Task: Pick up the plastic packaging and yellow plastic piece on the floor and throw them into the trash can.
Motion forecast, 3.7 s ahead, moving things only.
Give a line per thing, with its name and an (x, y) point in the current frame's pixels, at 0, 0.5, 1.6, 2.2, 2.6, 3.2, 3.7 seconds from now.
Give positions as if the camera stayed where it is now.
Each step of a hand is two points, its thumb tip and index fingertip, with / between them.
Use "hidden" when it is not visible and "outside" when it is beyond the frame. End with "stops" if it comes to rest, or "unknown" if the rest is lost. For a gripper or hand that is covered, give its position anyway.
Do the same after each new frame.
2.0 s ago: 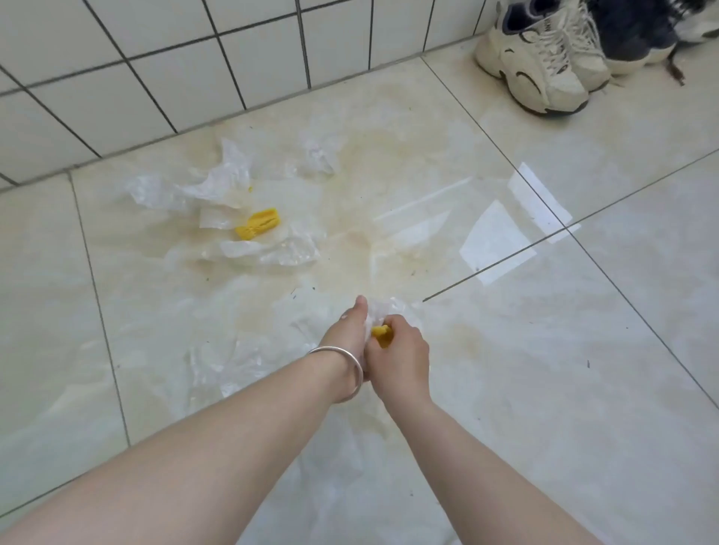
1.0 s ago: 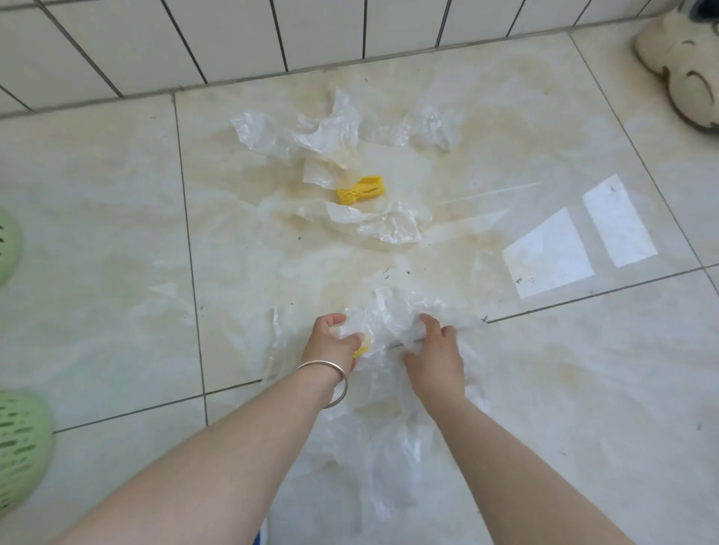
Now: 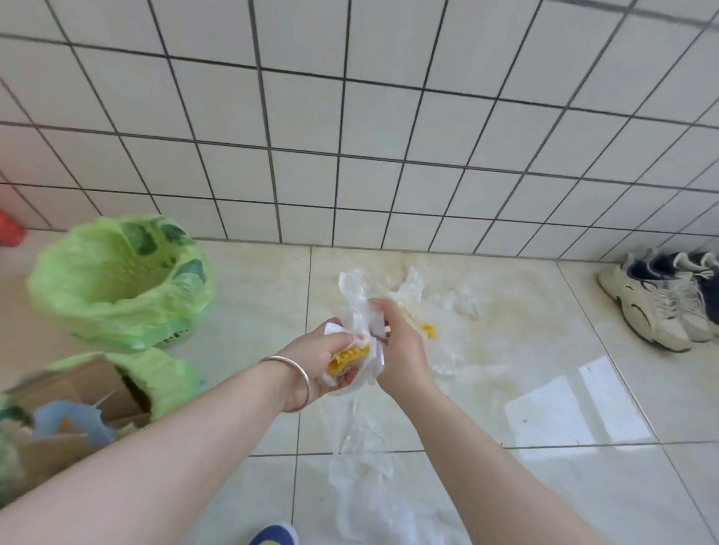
yellow plastic clip: (347, 357) (141, 306) hidden hidden hidden hidden hidden
crumpled clear plastic wrap: (364, 326) (136, 271) hidden (109, 283) hidden hidden hidden
clear plastic film: (371, 494) (371, 494) (371, 494) (371, 494) (371, 494) (371, 494) (395, 507)
left hand: (364, 340)/(369, 330) (149, 281)/(166, 286) (139, 299)/(142, 272) (259, 239)/(268, 242) (405, 369)/(412, 364) (365, 523)/(384, 462) (354, 481)/(364, 466)
right hand: (356, 331)/(355, 304) (126, 314)/(123, 255) (144, 298)/(155, 297) (263, 252)/(253, 237) (407, 378)/(408, 361) outside/(448, 512) (426, 538)/(431, 516)

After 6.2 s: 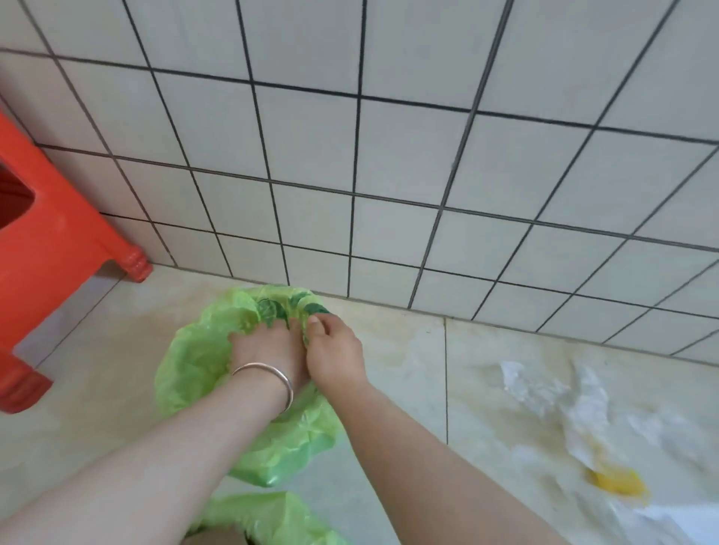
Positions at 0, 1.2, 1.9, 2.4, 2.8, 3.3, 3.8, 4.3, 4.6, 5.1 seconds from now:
yellow plastic clip: (618, 482) (618, 482) (618, 482) (618, 482) (618, 482) (587, 438) hidden hidden hidden hidden
clear plastic packaging scraps: (584, 410) (584, 410) (584, 410) (584, 410) (584, 410) (587, 408) (592, 439) (649, 426) (677, 431) (655, 440)
left hand: (300, 349)/(296, 319) outside (612, 496)/(587, 462) (608, 507)/(590, 490) (603, 410)/(593, 416) (581, 423)/(554, 388) (587, 448)/(568, 454) (636, 450)/(628, 454) (670, 435)/(658, 391) (641, 444)/(650, 432)
right hand: (315, 317)/(306, 318) outside (639, 513)/(679, 518) (617, 518)/(598, 505) (624, 461)/(637, 448) (592, 442)/(611, 430) (600, 460)/(589, 452) (645, 443)/(651, 457) (676, 438)/(683, 423) (662, 448)/(669, 428)

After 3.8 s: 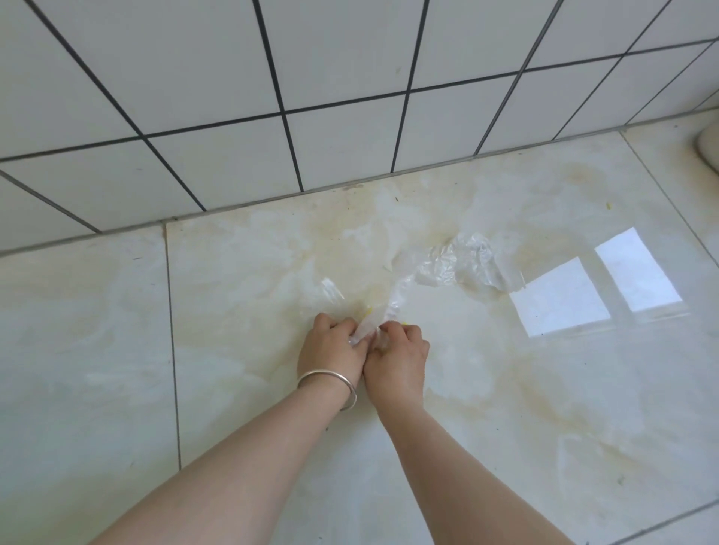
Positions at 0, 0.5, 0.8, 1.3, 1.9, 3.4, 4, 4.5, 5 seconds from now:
clear plastic packaging scraps: (376, 311) (412, 280) (452, 267) (450, 277) (394, 311) hidden outside hidden hidden
left hand: (368, 328)/(355, 340) (401, 318)/(388, 330) (442, 278)/(425, 222) (431, 292)/(445, 270) (401, 313)/(402, 328) unknown
right hand: (381, 337)/(375, 328) (407, 306)/(412, 324) (452, 277)/(461, 252) (456, 285)/(466, 255) (404, 314)/(401, 332) unknown

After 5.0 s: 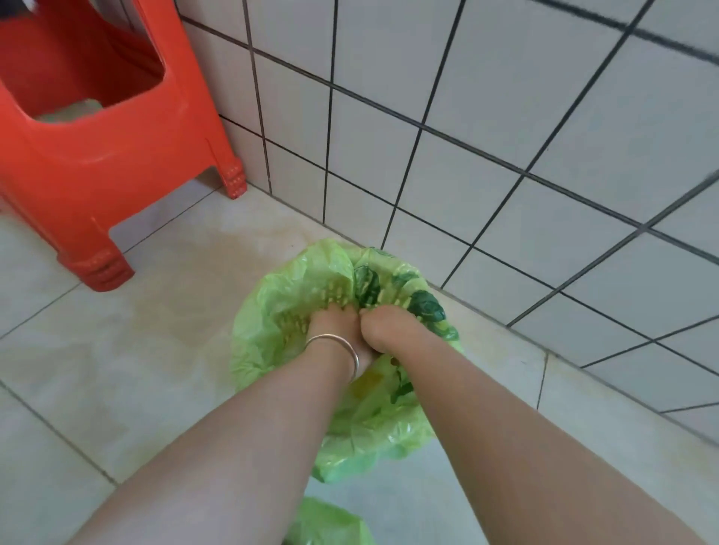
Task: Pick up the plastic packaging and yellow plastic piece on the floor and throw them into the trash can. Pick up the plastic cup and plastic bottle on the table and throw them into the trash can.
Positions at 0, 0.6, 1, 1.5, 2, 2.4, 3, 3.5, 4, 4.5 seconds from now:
left hand: (367, 332)/(358, 317) (410, 311)/(421, 298) unknown
right hand: (373, 312)/(365, 321) (412, 291)/(402, 273) unknown

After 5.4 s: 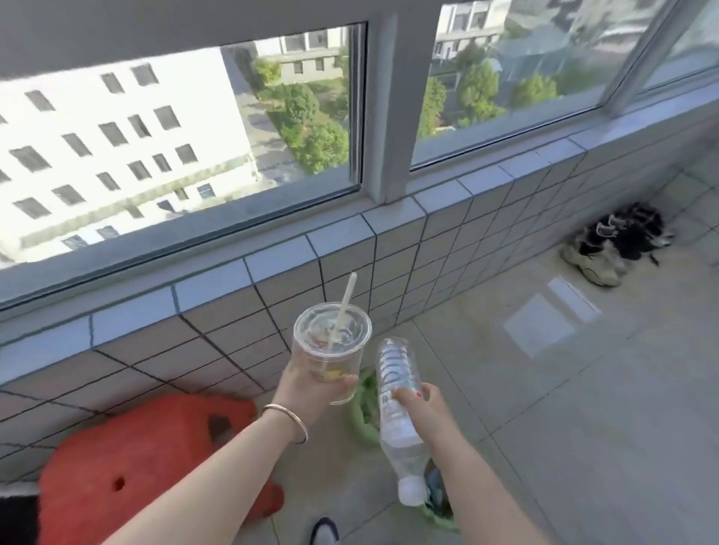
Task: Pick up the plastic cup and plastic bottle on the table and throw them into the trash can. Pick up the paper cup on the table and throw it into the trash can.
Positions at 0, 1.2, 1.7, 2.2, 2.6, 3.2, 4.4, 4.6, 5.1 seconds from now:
clear plastic cup with straw: (333, 348) (378, 392) stops
left hand: (353, 379)/(327, 337) (382, 406)/(372, 382) (375, 390)/(370, 379) (327, 373)/(334, 360) outside unknown
right hand: (395, 392)/(411, 386) (397, 393)/(397, 397) (399, 381)/(396, 380) (333, 366)/(329, 366) outside unknown

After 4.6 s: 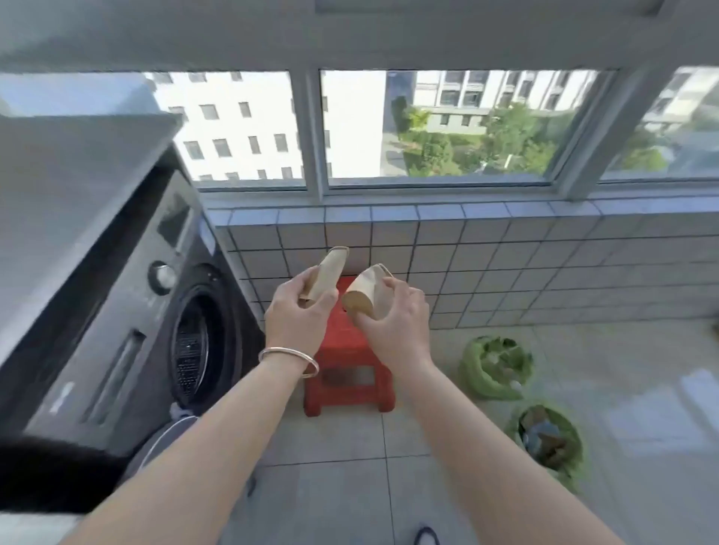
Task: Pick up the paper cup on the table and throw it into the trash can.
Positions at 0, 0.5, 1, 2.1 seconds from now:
crushed brown paper cup: (325, 275) (606, 377) (589, 386) (550, 419)
crushed brown paper cup: (367, 291) (623, 428) (615, 431) (557, 436)
left hand: (332, 287)/(322, 265) (602, 390)/(591, 374) (585, 390)/(578, 390) (553, 425)/(536, 413)
right hand: (351, 301)/(385, 276) (608, 427)/(611, 433) (607, 429)/(615, 443) (556, 436)/(559, 444)

